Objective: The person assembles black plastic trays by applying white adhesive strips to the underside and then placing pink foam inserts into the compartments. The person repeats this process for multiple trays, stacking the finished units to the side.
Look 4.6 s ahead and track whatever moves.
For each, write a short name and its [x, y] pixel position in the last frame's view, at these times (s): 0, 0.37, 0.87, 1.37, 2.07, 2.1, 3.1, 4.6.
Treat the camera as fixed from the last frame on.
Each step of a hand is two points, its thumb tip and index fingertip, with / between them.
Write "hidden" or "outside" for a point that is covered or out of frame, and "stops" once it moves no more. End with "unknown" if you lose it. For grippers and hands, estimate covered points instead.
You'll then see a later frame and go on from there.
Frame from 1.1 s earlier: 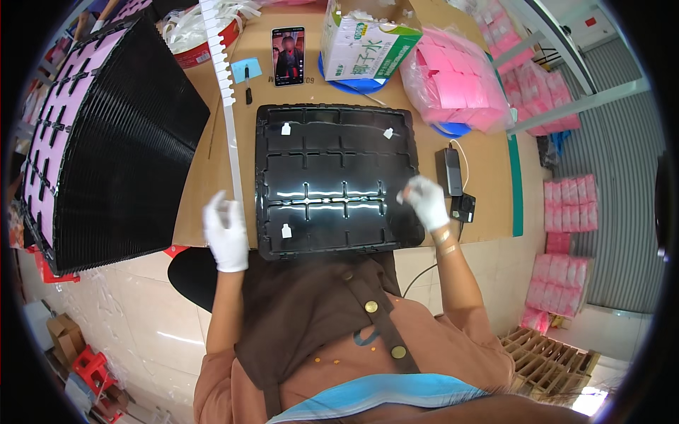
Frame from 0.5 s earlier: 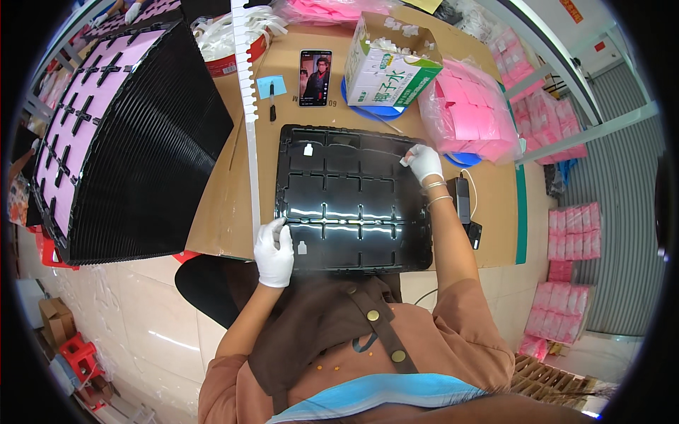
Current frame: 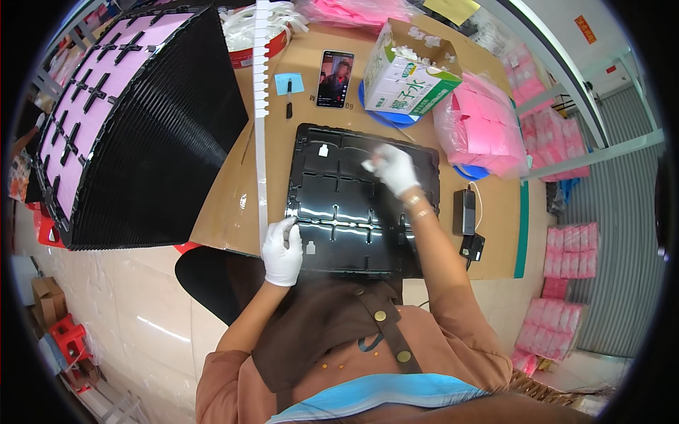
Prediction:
white adhesive backing tab: [324, 151] [326, 152] [325, 152] [320, 181] hidden hidden hidden hidden
pink foam insert sheet: [487, 125] [487, 125] [487, 125] [487, 125] [487, 125] [487, 125] [486, 121] [371, 195]
left hand: [296, 229]/[293, 220] [290, 234]/[289, 227] [235, 217]/[235, 212] [243, 218]/[242, 213] [244, 217]/[243, 212] [245, 217]/[244, 213] [236, 217]/[236, 211] [322, 207]/[320, 204]
right hand: [378, 160]/[375, 161] [334, 149]/[333, 150] [333, 150]/[334, 149] [330, 176]/[330, 177] [319, 243]/[318, 244] [317, 244]/[317, 245] [469, 137]/[474, 132] [426, 214]/[432, 202]

